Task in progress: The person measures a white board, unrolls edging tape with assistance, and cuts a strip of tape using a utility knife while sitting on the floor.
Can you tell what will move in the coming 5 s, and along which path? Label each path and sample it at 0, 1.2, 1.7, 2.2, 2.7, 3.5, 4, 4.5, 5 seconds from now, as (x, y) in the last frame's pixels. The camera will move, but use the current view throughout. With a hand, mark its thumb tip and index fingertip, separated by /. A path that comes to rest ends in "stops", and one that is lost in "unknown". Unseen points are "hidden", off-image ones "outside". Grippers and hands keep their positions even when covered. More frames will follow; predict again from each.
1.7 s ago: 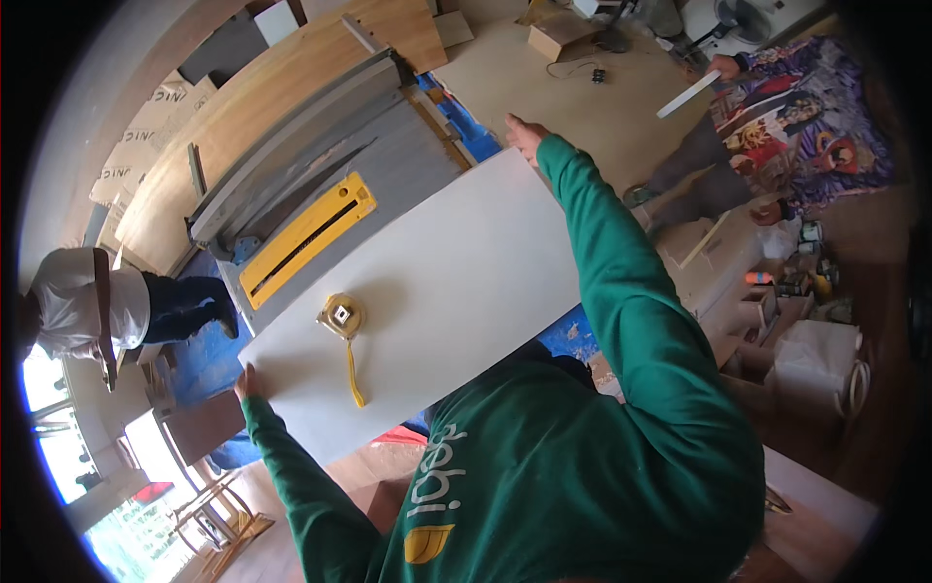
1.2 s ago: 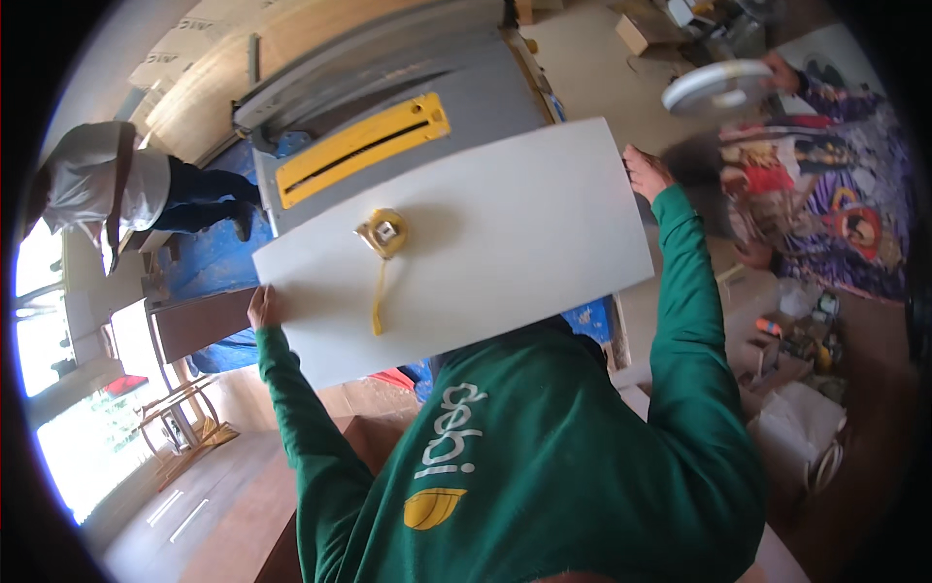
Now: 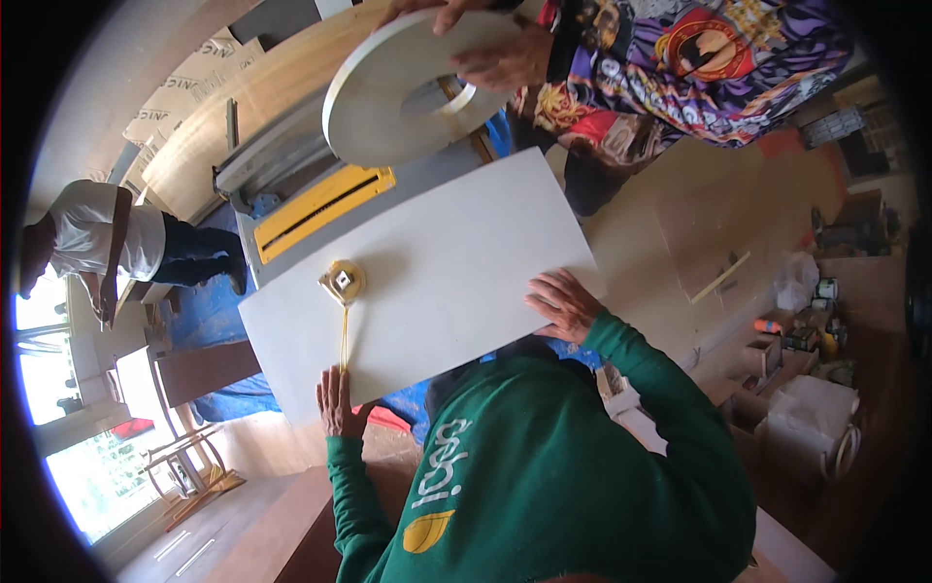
white rectangular board: (425, 284) (407, 293) stops
roll of white edging tape: (422, 87) (422, 87) (422, 87) (438, 74) (489, 248) (452, 276) (453, 267) stops
left hand: (374, 400)/(343, 371) (402, 338)/(395, 334) (405, 328)/(397, 327) (420, 338)/(412, 329) (374, 239)/(397, 218) (437, 369)/(419, 348) (442, 299)/(442, 278) (440, 324)/(449, 314) (451, 318)/(458, 307)
right hand: (543, 335)/(530, 300) (493, 271)/(495, 250) (450, 215)/(461, 181) (408, 64)/(444, 55) (473, 290)/(486, 224) (536, 301)/(536, 289) (441, 353)/(459, 348) (444, 345)/(463, 339) (466, 335)/(474, 329)

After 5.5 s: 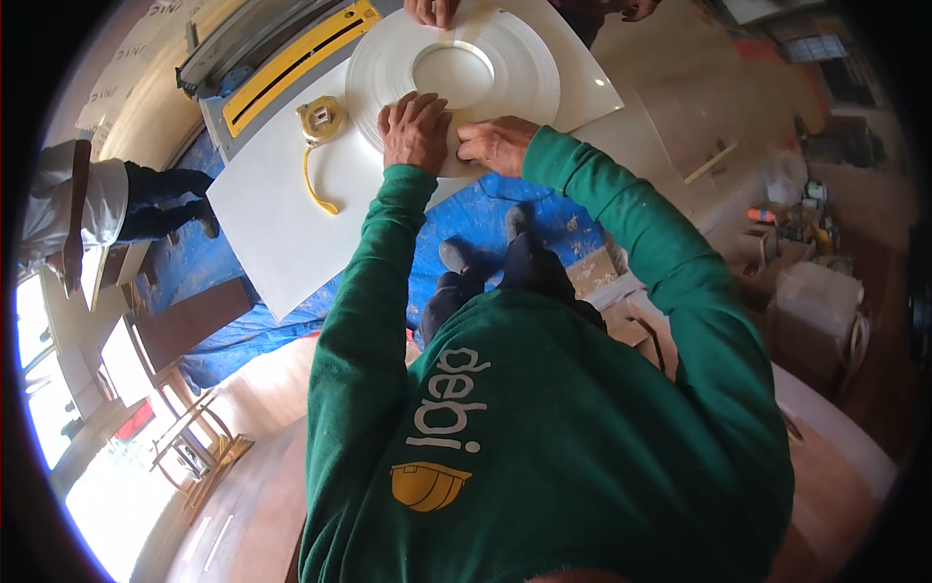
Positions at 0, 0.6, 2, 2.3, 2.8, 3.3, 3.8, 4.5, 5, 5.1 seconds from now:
left hand: (448, 118)/(446, 105) (433, 116)/(422, 98) (420, 117)/(411, 98) (423, 114)/(413, 97) (422, 114)/(414, 97) (421, 115)/(411, 98) (421, 113)/(412, 95) (431, 116)/(423, 101) stops
right hand: (478, 162)/(474, 159) (465, 167)/(459, 167) (471, 161)/(466, 164) (477, 157)/(468, 161) (476, 155)/(468, 159) (475, 164)/(467, 162) (486, 166)/(483, 161) (422, 64)/(429, 62) (474, 17)/(466, 17) (475, 24)/(465, 24)

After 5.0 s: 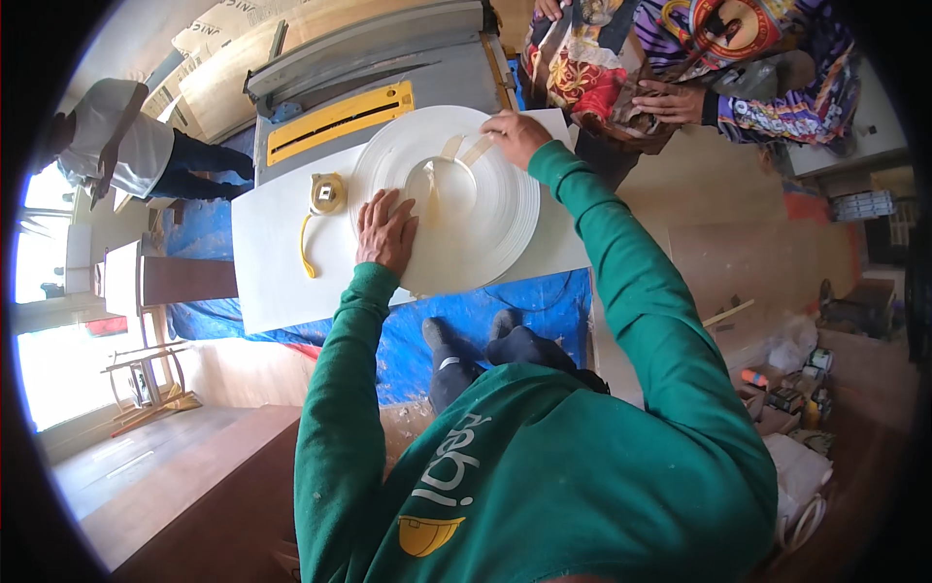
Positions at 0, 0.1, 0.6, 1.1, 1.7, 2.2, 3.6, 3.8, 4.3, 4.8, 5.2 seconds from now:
right hand: (486, 136)/(481, 133) (486, 143)/(479, 139) (482, 145)/(481, 142) (480, 146)/(479, 143) (480, 151)/(483, 148) (485, 146)/(483, 143) (471, 210)/(478, 206) (433, 230)/(433, 224) (504, 140)/(505, 139) stops

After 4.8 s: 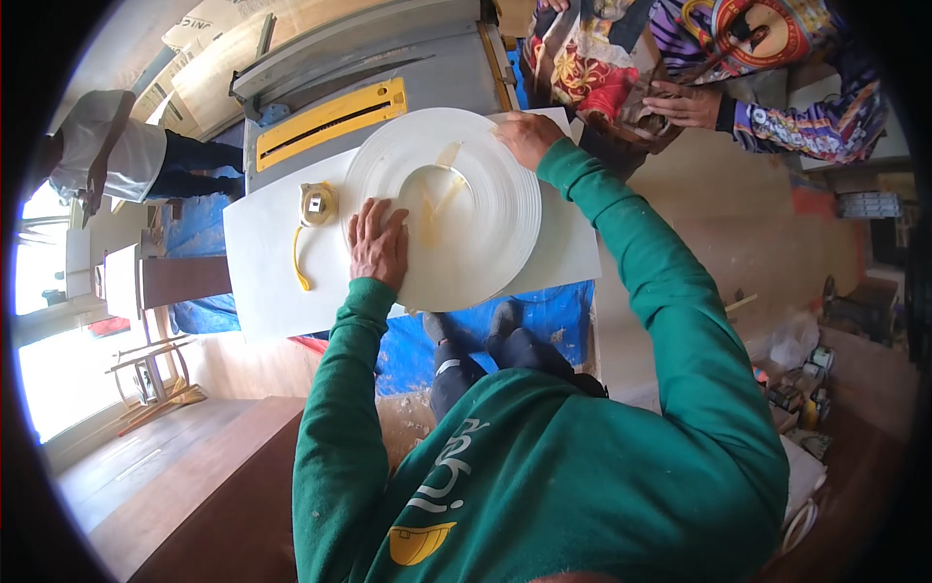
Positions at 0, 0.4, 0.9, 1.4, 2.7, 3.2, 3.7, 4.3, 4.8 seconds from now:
roll of white edging tape: (440, 204) (436, 207) (441, 205) (437, 209) (490, 245) (663, 372) (649, 375) (638, 312) (630, 296)
left hand: (400, 234)/(401, 216) (399, 234)/(401, 217) (401, 234)/(403, 215) (399, 239)/(400, 220) (446, 333)/(487, 287) (614, 431)/(661, 394) (622, 406)/(641, 384) (614, 332)/(634, 326) (576, 306)/(571, 295)
right hand: (500, 140)/(498, 138) (501, 141)/(504, 140) (504, 129)/(508, 125) (495, 129)/(501, 126) (485, 345)/(492, 304) (635, 426)/(636, 393) (633, 394)/(632, 384) (627, 331)/(624, 325) (595, 331)/(595, 333)

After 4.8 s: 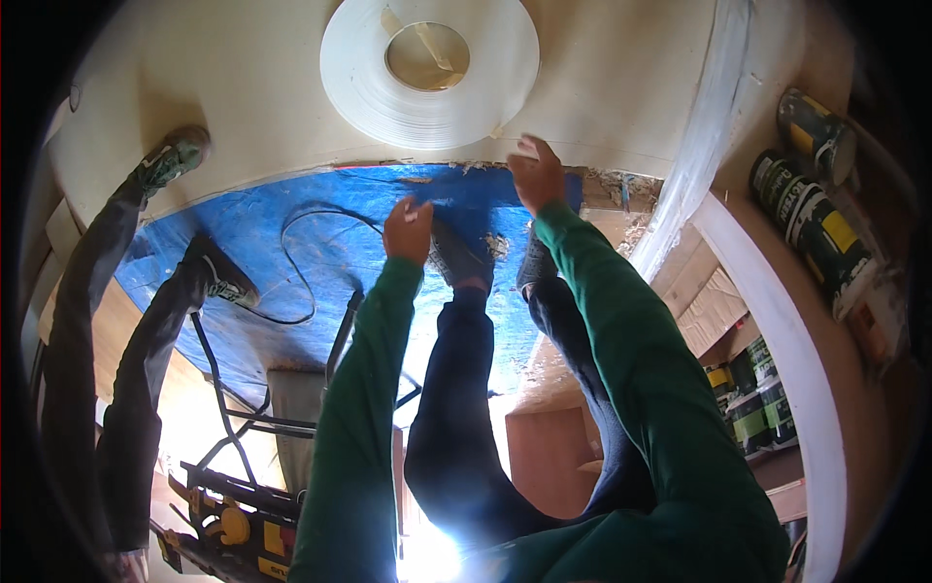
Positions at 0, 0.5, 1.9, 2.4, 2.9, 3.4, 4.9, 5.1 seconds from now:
loose end strip of edging tape: (507, 125) (532, 107) (651, 524) outside outside outside outside outside
left hand: (431, 208)/(408, 201) (481, 324)/(472, 307) (374, 576)/(362, 537) outside outside outside outside outside
right hand: (510, 154)/(521, 138) (551, 86)/(555, 73) (596, 557)/(583, 532) outside outside outside outside outside

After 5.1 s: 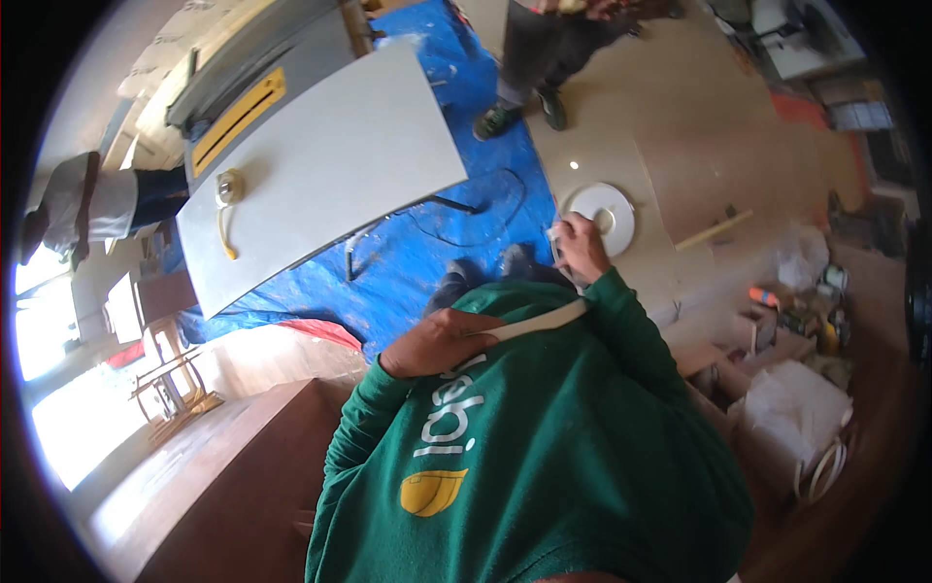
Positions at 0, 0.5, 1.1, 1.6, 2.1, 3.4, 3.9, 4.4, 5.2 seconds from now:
loose end strip of edging tape: (536, 322) (474, 253) (424, 108) (430, 107) (434, 115) (421, 123) (427, 129) (421, 130) (429, 122)
left hand: (493, 338)/(506, 324) (444, 242)/(441, 233) (412, 69)/(408, 39) (415, 61)/(410, 49) (412, 66)/(408, 61) (400, 51)/(398, 39) (402, 53)/(400, 32) (398, 52)/(391, 32) (404, 42)/(401, 39)
right hand: (556, 227)/(557, 235) (521, 273)/(516, 271) (440, 163)/(440, 174) (441, 155)/(445, 168) (450, 174)/(453, 178) (466, 193)/(457, 198) (469, 207)/(461, 218) (462, 209)/(454, 220) (459, 197)/(452, 205)

